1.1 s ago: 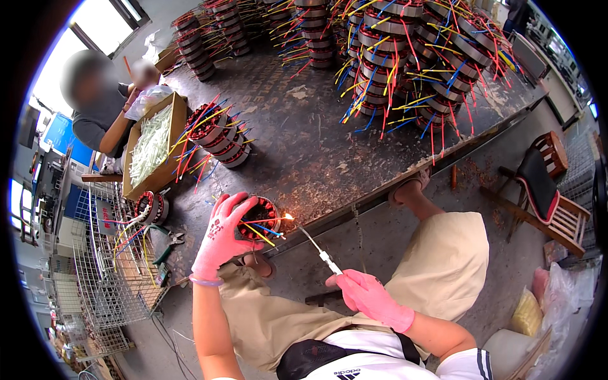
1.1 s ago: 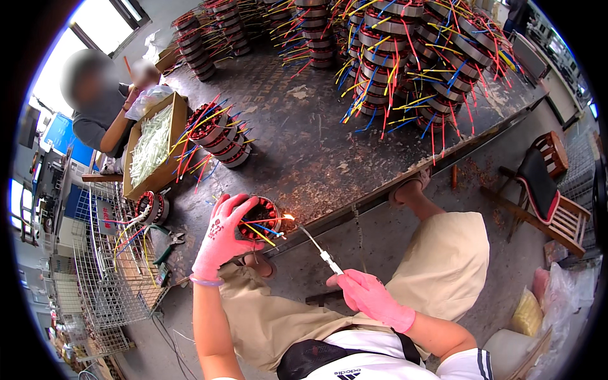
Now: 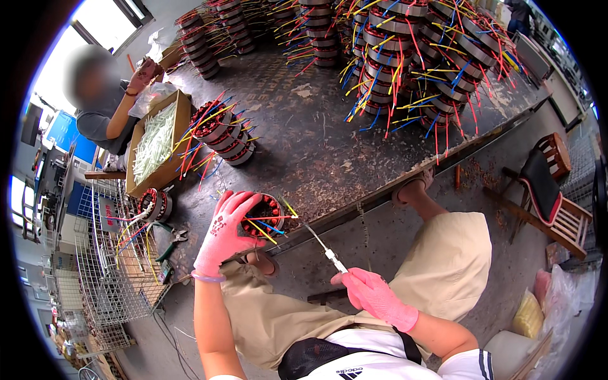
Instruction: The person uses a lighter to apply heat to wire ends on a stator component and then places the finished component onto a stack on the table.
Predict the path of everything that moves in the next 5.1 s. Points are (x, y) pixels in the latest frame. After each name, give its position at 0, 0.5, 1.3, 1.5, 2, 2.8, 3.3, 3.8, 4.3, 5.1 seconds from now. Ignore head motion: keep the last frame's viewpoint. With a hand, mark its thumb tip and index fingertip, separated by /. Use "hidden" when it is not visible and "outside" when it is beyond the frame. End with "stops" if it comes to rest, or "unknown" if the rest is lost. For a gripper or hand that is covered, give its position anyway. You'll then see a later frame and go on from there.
stator with red, blue and yellow wires: (261, 216) (262, 216) hidden hidden hidden (262, 216) (263, 216) (262, 216) (262, 220) (275, 263)
slim metal gas torch with hose: (337, 263) (338, 263) (338, 264) (337, 264) (338, 264) (338, 264) (336, 265) (336, 264) (372, 260) (496, 233)

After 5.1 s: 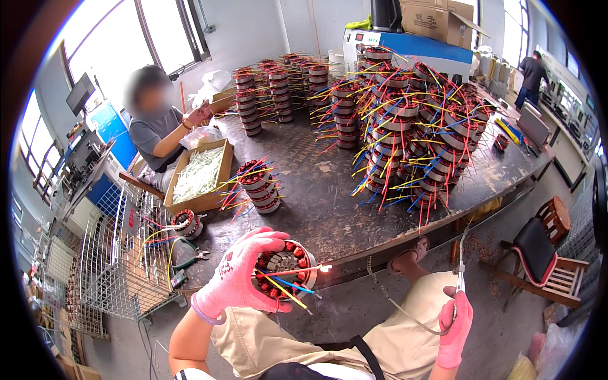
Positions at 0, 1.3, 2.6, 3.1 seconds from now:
stator with red, blue and yellow wires: (283, 271) (247, 163) stops
slim metal gas torch with hose: (461, 283) (487, 266) stops
left hand: (287, 312)/(281, 246) (254, 175)/(241, 154) stops
right hand: (463, 292)/(446, 293) (490, 271)/(478, 268) (488, 278)/(474, 274) (488, 279)/(473, 275)

